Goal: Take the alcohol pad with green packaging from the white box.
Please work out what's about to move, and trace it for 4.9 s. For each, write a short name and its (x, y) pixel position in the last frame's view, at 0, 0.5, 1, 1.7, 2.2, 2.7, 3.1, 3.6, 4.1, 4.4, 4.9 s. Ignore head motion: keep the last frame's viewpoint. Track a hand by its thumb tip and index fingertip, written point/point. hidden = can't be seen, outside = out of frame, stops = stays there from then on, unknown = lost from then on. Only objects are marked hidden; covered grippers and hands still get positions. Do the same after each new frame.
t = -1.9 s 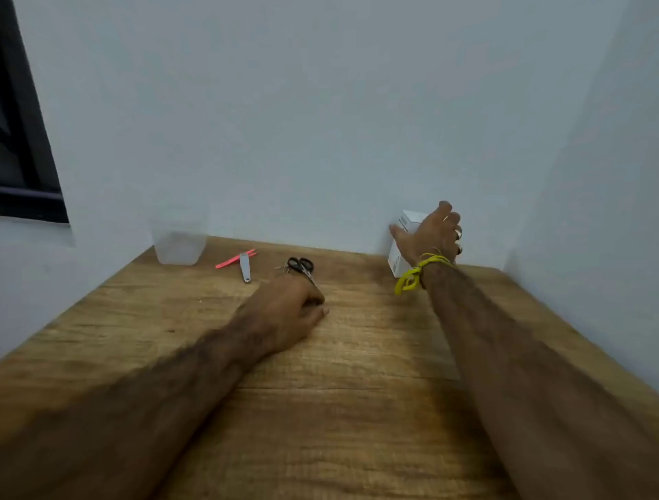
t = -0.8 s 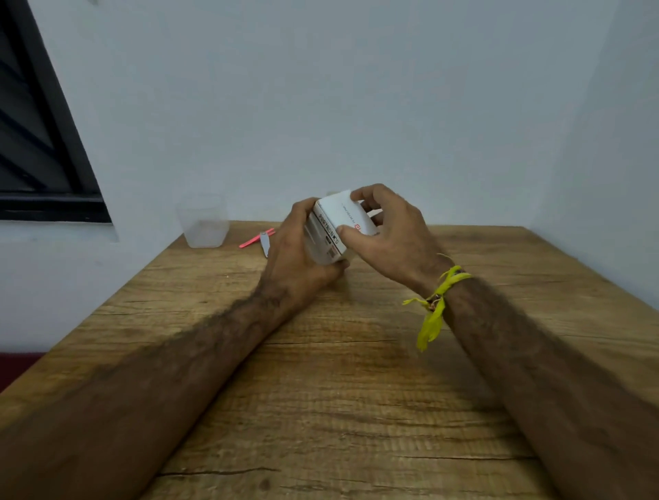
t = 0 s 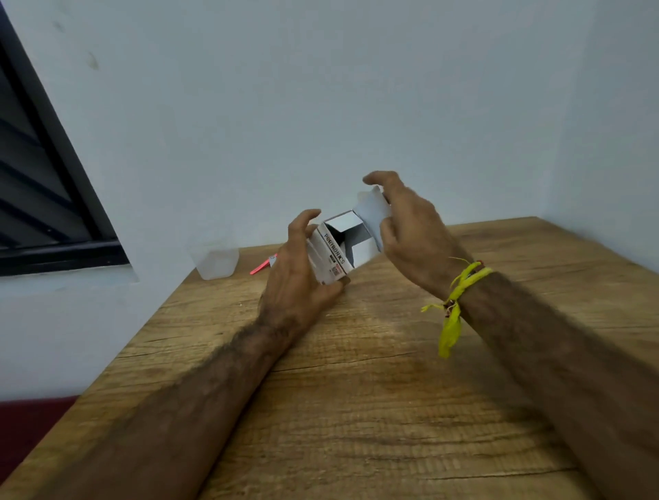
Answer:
white cardboard box: (338, 248) (340, 246) (334, 246) (347, 248) (330, 237) (343, 238) (330, 238) (331, 240) (332, 239) (326, 240) (345, 233)
green sachet: hidden hidden hidden hidden (380, 187) (407, 200) (365, 253) (369, 253) (364, 230) (361, 219) (436, 219)
left hand: (348, 282)/(321, 216) (340, 279)/(333, 213) (333, 274)/(327, 212) (346, 280)/(341, 213) (342, 269)/(313, 203) (358, 268)/(324, 202) (344, 269)/(322, 207) (347, 272)/(306, 194) (345, 269)/(308, 198) (344, 267)/(305, 196) (358, 249)/(311, 204)
right hand: (392, 218)/(370, 180) (399, 204)/(387, 190) (375, 233)/(350, 231) (359, 232)/(350, 225) (405, 173)/(406, 166) (426, 194)/(415, 184) (349, 227)/(358, 225) (361, 206)/(355, 229) (348, 231)/(350, 207) (344, 237)/(343, 214) (453, 209)/(446, 195)

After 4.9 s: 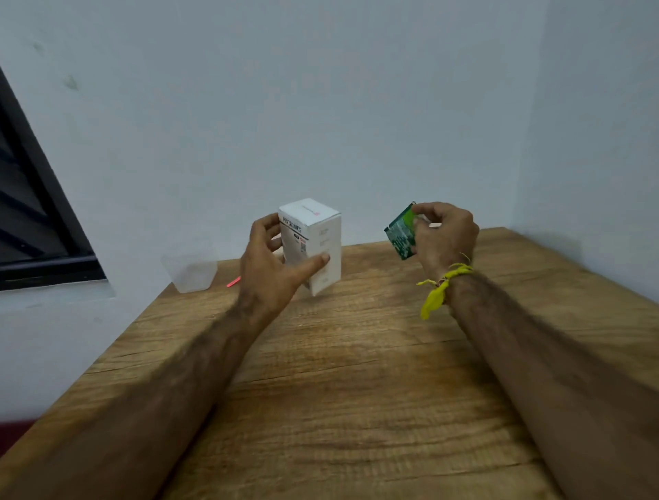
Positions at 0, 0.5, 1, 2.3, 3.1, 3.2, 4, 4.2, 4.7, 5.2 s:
white cardboard box: (312, 245) (377, 228) (378, 224) (378, 224) (378, 224) (378, 224) (348, 240) (344, 249) (332, 242) (329, 249)
green sachet: (403, 231) (448, 227) (442, 227) (298, 272) (404, 207) (403, 219) (391, 264) (395, 271) (388, 281) (388, 281)
left hand: (327, 260)/(282, 217) (381, 234)/(352, 215) (377, 229)/(339, 202) (295, 275)/(293, 261) (376, 234)/(339, 204) (387, 239)/(348, 204) (360, 255)/(340, 208) (355, 273)/(329, 215) (345, 271)/(318, 216) (334, 272)/(323, 221)
right hand: (418, 221)/(412, 208) (450, 221)/(450, 205) (450, 219)/(451, 206) (331, 252)/(331, 253) (428, 202)/(427, 204) (426, 208)/(426, 209) (407, 249)/(410, 250) (410, 260)/(406, 264) (362, 215)/(365, 218) (345, 247)/(348, 215)

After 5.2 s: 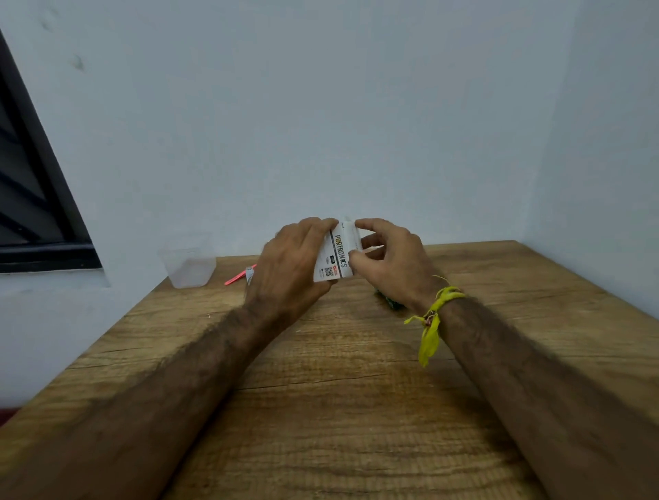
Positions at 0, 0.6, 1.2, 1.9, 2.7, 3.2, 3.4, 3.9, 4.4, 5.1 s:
white cardboard box: (335, 253) (338, 244) (336, 245) (343, 249) (349, 254) (346, 250) (344, 250) (351, 234) (375, 232) (388, 242)
green sachet: (389, 299) (389, 299) (389, 299) (400, 278) (372, 328) stops
green sachet: (399, 302) (399, 302) (399, 302) (399, 302) (399, 292) (389, 193) (370, 244) hidden hidden hidden
left hand: (338, 277)/(329, 223) (337, 275)/(331, 226) (327, 276)/(325, 211) (332, 281)/(329, 217) (334, 285)/(338, 220) (339, 284)/(340, 214) (347, 285)/(342, 209) (368, 267)/(347, 198) (404, 257)/(362, 194) (379, 287)/(338, 215)
right hand: (352, 251)/(356, 218) (421, 216)/(401, 205) (404, 253)/(407, 248) (400, 259)/(412, 261) (394, 295)/(411, 283) (400, 184)/(411, 172) (375, 228)/(374, 219) (371, 213)/(397, 182) (381, 210)/(384, 197) (396, 222)/(400, 204)

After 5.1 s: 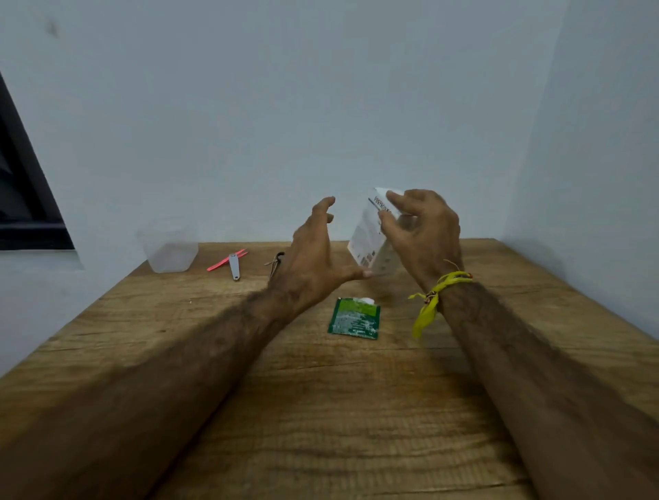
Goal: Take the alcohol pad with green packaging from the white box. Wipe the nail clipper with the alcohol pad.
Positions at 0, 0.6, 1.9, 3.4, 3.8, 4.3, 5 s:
white cardboard box: (375, 233) (376, 234) (389, 227) stops
green sachet: (355, 318) (355, 318) (315, 267) (174, 286) (170, 289) (164, 292) (164, 292)
white alcohol pad: hidden hidden hidden (301, 256) (326, 248) (314, 252) (321, 253)
left hand: (364, 277)/(327, 203) (307, 258)/(307, 231) (315, 276)/(314, 252) (172, 295)/(144, 266) (205, 274)/(196, 265) (239, 257)/(229, 262) (246, 260)/(226, 251)
right hand: (384, 214)/(389, 196) (370, 208)/(383, 200) (331, 253)/(333, 254) (303, 260)/(308, 252) (327, 247)/(332, 243) (315, 246)/(321, 242) (319, 254)/(318, 246)

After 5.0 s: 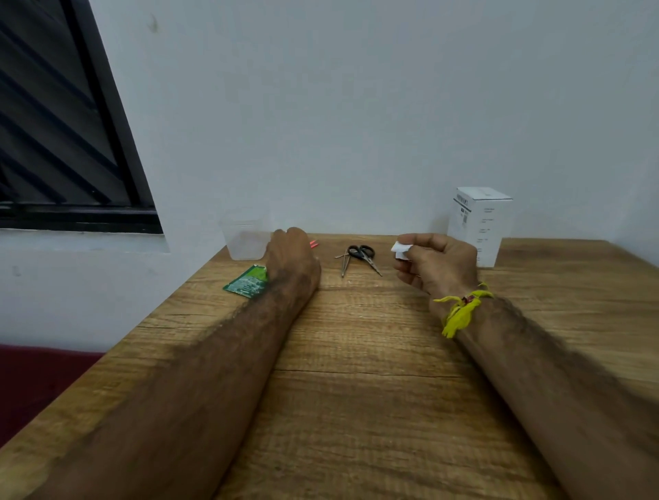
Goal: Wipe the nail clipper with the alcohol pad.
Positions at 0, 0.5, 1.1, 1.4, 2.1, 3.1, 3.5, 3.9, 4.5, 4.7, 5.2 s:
white alcohol pad: (402, 249) (401, 254) (399, 242) (390, 234) (365, 244) (363, 253) (366, 256) (366, 260) (363, 267) (360, 268) (364, 274)
silver and yellow nail clipper: hidden hidden (339, 240) (349, 263) (365, 262) (366, 269) stops
left hand: (318, 253)/(299, 242) (319, 257)/(308, 247) (336, 239)/(345, 248) (351, 268)/(360, 264) (370, 286)/(370, 266) (374, 286)/(373, 266) (371, 286)/(372, 266) (369, 295)/(372, 269) (368, 296)/(371, 269) (370, 295)/(373, 269) (366, 300)/(369, 271)
right hand: (399, 251)/(399, 242) (403, 237)/(399, 244) (399, 239)/(406, 236) (388, 230)/(386, 226) (374, 248)/(367, 241) (374, 259)/(368, 252) (375, 261)/(369, 253) (376, 264)/(370, 257) (376, 270)/(369, 262) (374, 270)/(365, 262) (378, 277)/(370, 271)

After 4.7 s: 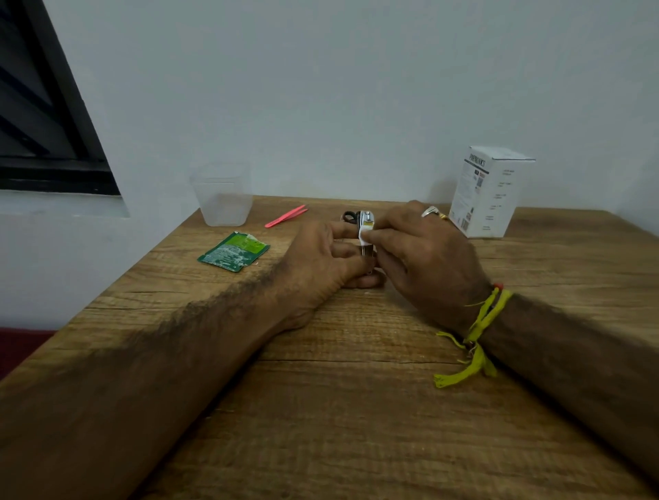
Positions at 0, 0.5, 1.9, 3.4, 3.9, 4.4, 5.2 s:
white alcohol pad: (366, 236) (369, 243) (360, 253) (368, 233) (392, 233) (383, 245) (377, 236)
left hand: (378, 268)/(379, 238) (373, 273)/(375, 241) (358, 223)/(359, 233) (361, 222)/(360, 236) (363, 231)/(365, 228) (374, 243)/(368, 230) (376, 249)/(363, 237)
right hand: (383, 239)/(372, 230) (386, 247)/(377, 240) (379, 259)/(368, 254) (379, 243)/(366, 237) (399, 231)/(396, 223) (390, 249)/(384, 241) (376, 255)/(372, 248)

